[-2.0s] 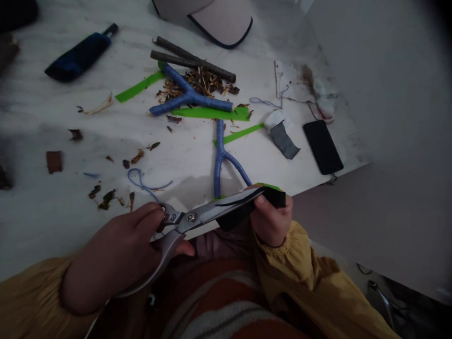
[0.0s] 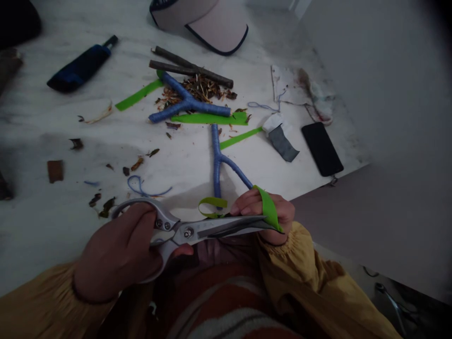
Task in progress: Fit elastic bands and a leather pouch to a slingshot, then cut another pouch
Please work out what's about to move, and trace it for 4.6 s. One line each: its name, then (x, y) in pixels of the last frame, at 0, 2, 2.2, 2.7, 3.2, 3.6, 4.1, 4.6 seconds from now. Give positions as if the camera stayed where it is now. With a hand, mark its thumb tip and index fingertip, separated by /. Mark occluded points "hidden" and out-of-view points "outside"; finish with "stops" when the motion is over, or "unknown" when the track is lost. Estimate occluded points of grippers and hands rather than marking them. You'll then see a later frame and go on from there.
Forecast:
silver scissors: (187, 232) (190, 233) (190, 233) (187, 239) (186, 239) (185, 231) (191, 223) (191, 220)
black leather strip: (244, 224) (246, 226) (246, 225) (246, 234) (247, 233) (242, 221) (246, 211) (248, 208)
left hand: (159, 235)/(163, 223) (148, 234)/(167, 221) (148, 235)/(168, 221) (141, 243)/(163, 214) (139, 243)/(169, 222) (172, 238)/(162, 233) (189, 245)/(170, 230) (193, 245)/(171, 231)
right hand: (253, 222)/(242, 220) (260, 231)/(250, 222) (260, 230)/(250, 221) (271, 236)/(251, 230) (261, 235)/(250, 228) (252, 231)/(245, 219) (250, 213)/(248, 201) (250, 208)/(251, 199)

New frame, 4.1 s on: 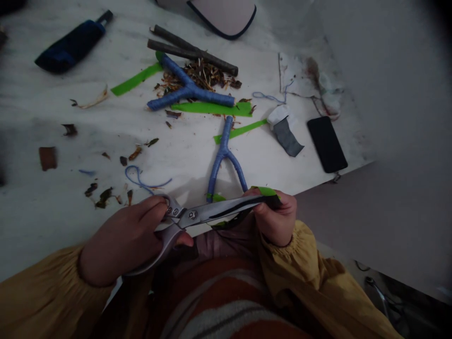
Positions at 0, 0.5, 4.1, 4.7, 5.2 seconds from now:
silver scissors: (191, 216) (191, 213) (155, 173) stops
black leather strip: (249, 205) (251, 202) (251, 189) (246, 189) (243, 187)
left hand: (189, 238)/(169, 222) (193, 238)/(170, 223) (156, 204)/(164, 184) (219, 208)/(226, 207) (225, 202)/(223, 196)
right hand: (253, 207)/(251, 195) (253, 202)/(254, 193) (266, 184)/(258, 177) (254, 187)/(251, 179) (252, 189)/(243, 179)

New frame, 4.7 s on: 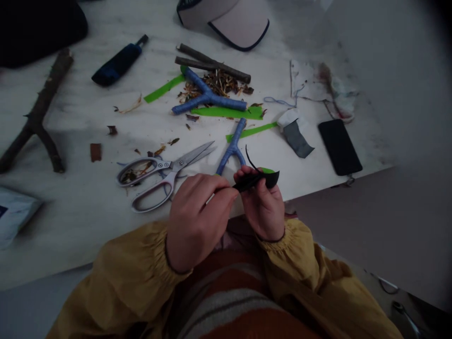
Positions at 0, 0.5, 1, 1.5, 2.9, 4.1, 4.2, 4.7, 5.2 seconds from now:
black leather strip: (254, 181) (252, 179) (244, 183) (239, 184) (253, 184) (258, 203) (258, 199) (255, 197) (251, 201)
left hand: (230, 196)/(236, 195) (236, 192)/(234, 187) (244, 193)/(237, 193) (241, 191)/(235, 192) (239, 194)/(237, 194) (247, 198)/(248, 201) (247, 199)/(248, 203) (240, 197)/(244, 202) (233, 189)/(246, 186)
right hand: (262, 179)/(259, 173) (260, 180)/(252, 172) (252, 180)/(245, 190) (252, 178)/(249, 187) (261, 176)/(255, 179) (249, 202)/(259, 200) (251, 197)/(260, 197) (250, 197)/(259, 187) (248, 199)/(258, 193)

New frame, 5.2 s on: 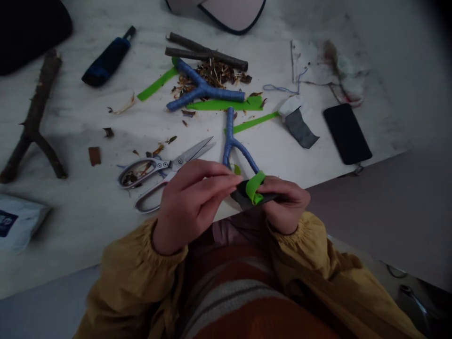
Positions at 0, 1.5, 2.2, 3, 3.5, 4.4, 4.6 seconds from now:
black leather strip: (253, 199) (249, 219) (249, 201) (250, 200) (256, 178) (261, 195) (279, 221)
left hand: (233, 187)/(246, 184) (252, 190)/(260, 193) (154, 194)/(155, 179) (161, 196)/(150, 179) (147, 190)/(139, 175) (153, 187)/(149, 168) unknown
right hand: (250, 195)/(259, 190) (256, 217)/(248, 206) (254, 203)/(249, 190) (253, 204)/(257, 189) (253, 176)/(261, 165) (265, 186)/(259, 178) (274, 175)/(263, 186)

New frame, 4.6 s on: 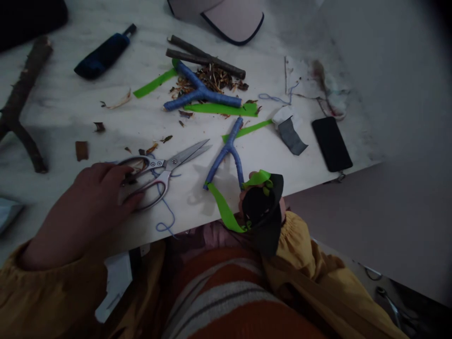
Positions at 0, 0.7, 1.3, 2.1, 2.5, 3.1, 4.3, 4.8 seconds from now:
black leather strip: (270, 221) (255, 200) hidden outside outside outside outside outside
blue slingshot with green bands and pouch: (230, 146) (229, 144) (183, 100) (152, 56) (172, 69) (187, 102) (171, 52) (166, 51)
right hand: (267, 177)/(256, 188) (253, 182)/(246, 180) unknown

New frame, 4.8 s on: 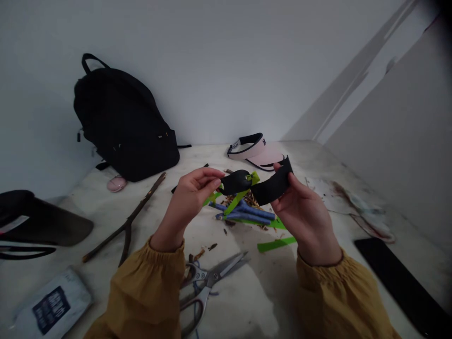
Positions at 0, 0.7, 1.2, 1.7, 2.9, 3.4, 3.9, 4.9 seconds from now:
black leather strip: (273, 186) (274, 186) (274, 186) (276, 188) (279, 188) (348, 174) outside (266, 304)
left hand: (223, 182)/(223, 177) (226, 183)/(226, 179) (227, 184)/(227, 180) (226, 185)/(227, 180) (225, 184)/(225, 180) (199, 181)/(199, 179) unknown
right hand: (288, 173)/(281, 163) (288, 172)/(281, 163) (288, 174)/(283, 163) (287, 174)/(284, 161) (294, 173)/(289, 162) (367, 166)/(363, 146) outside (271, 295)/(281, 273)

